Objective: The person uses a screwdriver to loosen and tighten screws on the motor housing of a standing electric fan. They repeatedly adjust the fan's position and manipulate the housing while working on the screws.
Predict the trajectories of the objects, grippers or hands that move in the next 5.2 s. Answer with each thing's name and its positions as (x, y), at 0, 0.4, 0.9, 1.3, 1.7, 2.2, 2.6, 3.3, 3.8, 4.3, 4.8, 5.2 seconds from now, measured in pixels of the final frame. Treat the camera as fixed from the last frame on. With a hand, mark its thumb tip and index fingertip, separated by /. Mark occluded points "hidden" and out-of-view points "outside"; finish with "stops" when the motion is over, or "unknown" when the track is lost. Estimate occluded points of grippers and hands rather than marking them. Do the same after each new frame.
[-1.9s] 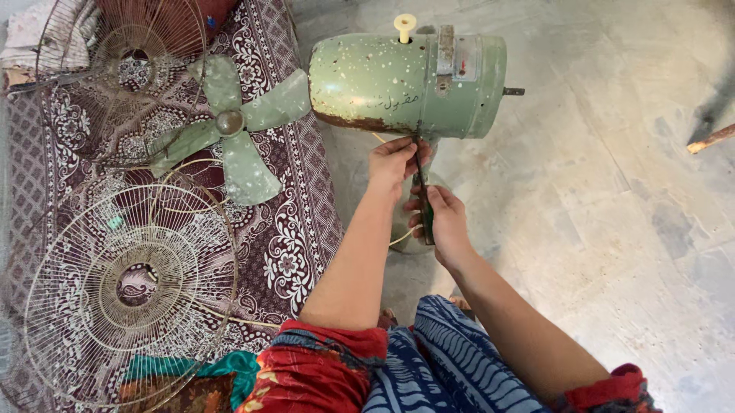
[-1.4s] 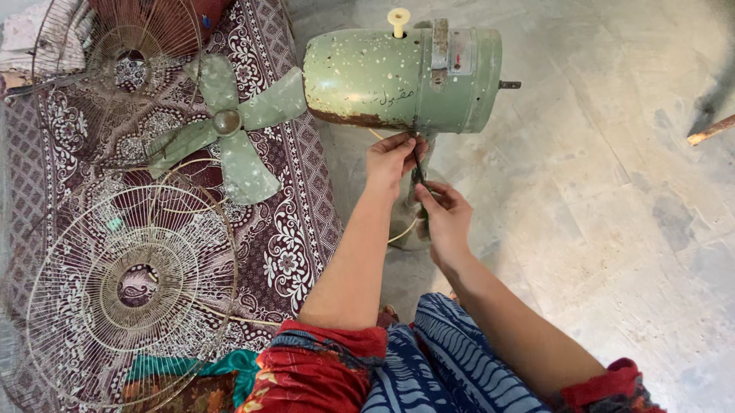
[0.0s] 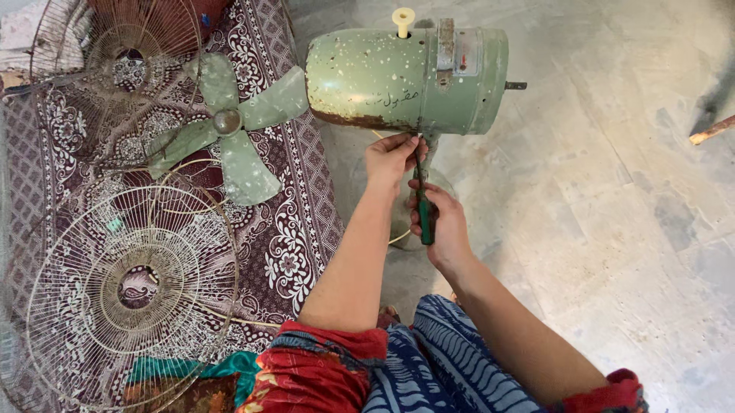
right hand: (428, 189)/(413, 182) (423, 190)/(416, 178) (428, 187)/(406, 185) (418, 192)/(423, 173) (424, 194)/(410, 182) (427, 194)/(407, 181) (416, 194)/(403, 182) (420, 195)/(405, 185) (413, 200)/(407, 186) (413, 202)/(410, 182) (421, 200)/(413, 189) (441, 191)/(420, 192)

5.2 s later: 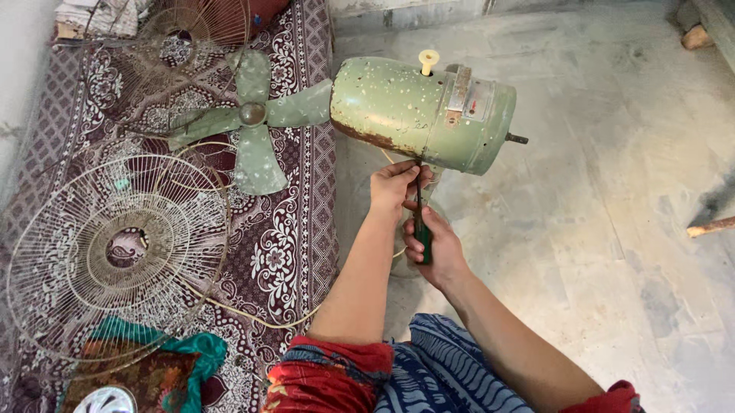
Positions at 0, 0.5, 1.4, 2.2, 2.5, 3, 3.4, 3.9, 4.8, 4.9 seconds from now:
green-handled screwdriver: (420, 216) (427, 221) (431, 223) (468, 78) (479, 69) (474, 71) stops
left hand: (416, 167)/(418, 164) (418, 171)/(420, 166) (419, 165)/(421, 168) (416, 170)/(424, 174) (417, 168)/(420, 172) (419, 165)/(425, 171) (421, 167)/(421, 170) (415, 165)/(421, 167) (410, 168)/(420, 178) (406, 172)/(416, 181)
right hand: (428, 208)/(410, 205) (433, 217)/(420, 216) (422, 223)/(425, 217) (465, 97)/(466, 71) (459, 100)/(464, 80) (460, 93)/(463, 78) stops

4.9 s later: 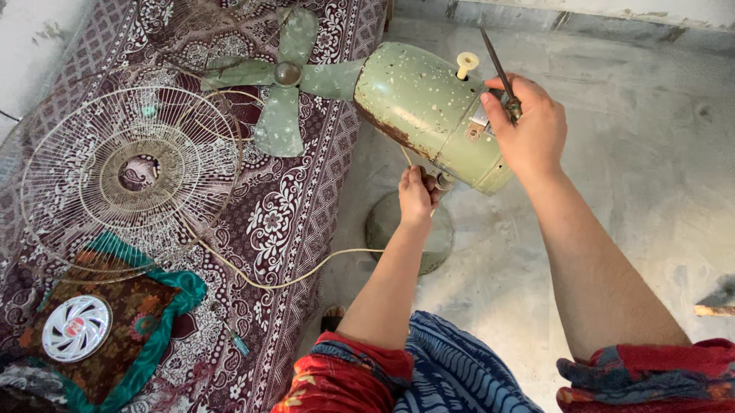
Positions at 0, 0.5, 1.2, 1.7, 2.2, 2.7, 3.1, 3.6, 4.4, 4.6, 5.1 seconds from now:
green standing fan with motor housing: (436, 116) (384, 209) (384, 209) (384, 209) (384, 209) (478, 147) (458, 152) (456, 165) (470, 176) stops
green-handled screwdriver: (503, 78) (353, 205) (308, 288) (293, 291) hidden hidden hidden hidden hidden hidden hidden
left hand: (415, 165)/(422, 177) (334, 225)/(336, 225) (268, 289)/(265, 286) (279, 298)/(274, 291) (299, 217)/(288, 203) (442, 166)/(471, 80) (430, 193)/(462, 106) (444, 211)/(447, 119) (443, 184)/(429, 149) (444, 184)/(424, 152) (443, 184)/(429, 145)
right hand: (485, 96)/(493, 86) (350, 215)/(344, 205) (307, 299)/(308, 280) (302, 292)/(304, 274) (371, 183)/(377, 169) (503, 135)/(541, 127) (496, 150)/(522, 123) (494, 160)/(507, 123) (472, 172)/(483, 192) (474, 174)/(479, 196) (478, 173)/(486, 190)

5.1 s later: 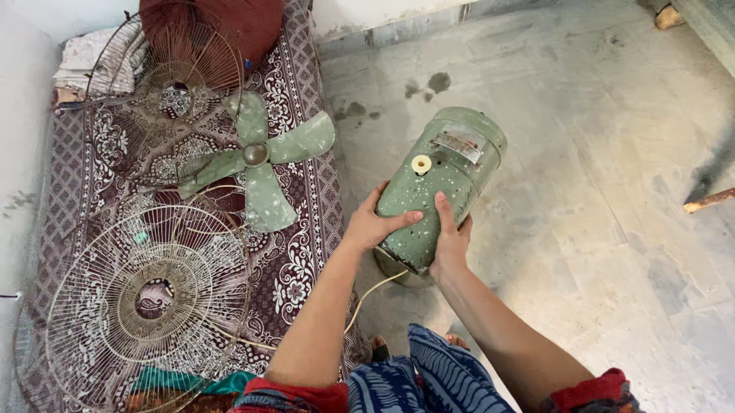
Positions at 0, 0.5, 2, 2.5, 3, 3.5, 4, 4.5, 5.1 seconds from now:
green standing fan with motor housing: (439, 189) (438, 185) (417, 192) (434, 184) (439, 183) (441, 190) (441, 186) (427, 187) (424, 188)
left hand: (417, 220)/(389, 184) (420, 207)/(388, 177) (403, 188)/(390, 185) (409, 185)/(393, 185) (410, 183)/(404, 185) (444, 222)/(392, 161) (441, 223)/(392, 158) (454, 240)/(393, 170) (454, 239)/(397, 172)
right hand: (442, 197)/(457, 201) (454, 192)/(500, 185) (443, 196)/(475, 185) (436, 203)/(461, 195) (440, 198)/(463, 196) (412, 177)/(407, 152) (411, 172)/(410, 158) (425, 152)/(428, 120) (417, 155)/(421, 132)

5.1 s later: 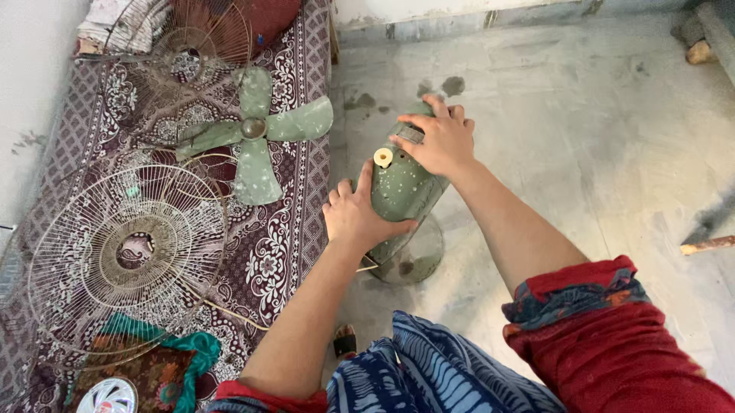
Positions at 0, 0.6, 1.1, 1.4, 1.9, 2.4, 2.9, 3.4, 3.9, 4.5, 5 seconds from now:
green standing fan with motor housing: (405, 181) (389, 174) (388, 150) (387, 150) (388, 151) (386, 166) (385, 182) (413, 181) (419, 174) (427, 161) (435, 162)
left hand: (412, 231)/(368, 157) (393, 212)/(359, 143) (377, 202)/(366, 118) (375, 199)/(365, 119) (376, 198)/(363, 113) (374, 194)/(353, 130) (396, 220)/(337, 174) (411, 235)/(382, 212) (413, 120)/(412, 93) (417, 158)/(414, 89) (429, 155)/(424, 108)
right hand: (394, 145)/(403, 124) (388, 151)/(410, 118) (405, 136)/(414, 105) (406, 137)/(415, 108) (410, 142)/(417, 108) (416, 158)/(408, 119) (400, 152)/(432, 118) (423, 148)/(439, 100) (385, 205)/(456, 155) (423, 202)/(453, 117) (427, 200)/(452, 122)

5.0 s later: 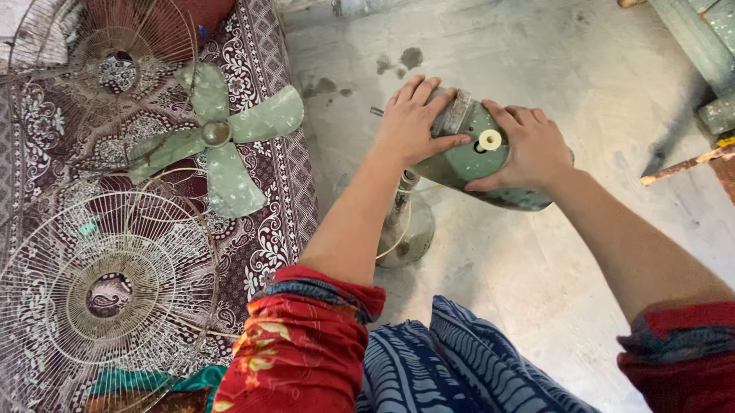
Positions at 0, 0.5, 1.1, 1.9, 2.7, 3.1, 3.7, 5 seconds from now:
green standing fan with motor housing: (473, 149) (472, 139) (476, 136) (478, 139) (479, 139) (486, 135) (488, 129) (488, 135)
left hand: (467, 142)/(450, 90) (427, 174)/(445, 84) (443, 178)/(443, 89) (438, 182)/(436, 89) (446, 182)/(443, 93) (452, 180)/(436, 79) (452, 179)/(438, 80) (449, 185)/(431, 87)
right hand: (471, 191)/(487, 102) (453, 185)/(483, 90) (475, 180)/(480, 94) (526, 60)/(527, 48) (504, 117)/(516, 101) (582, 109)/(537, 107) (576, 102)/(533, 107) (530, 140)/(544, 69)

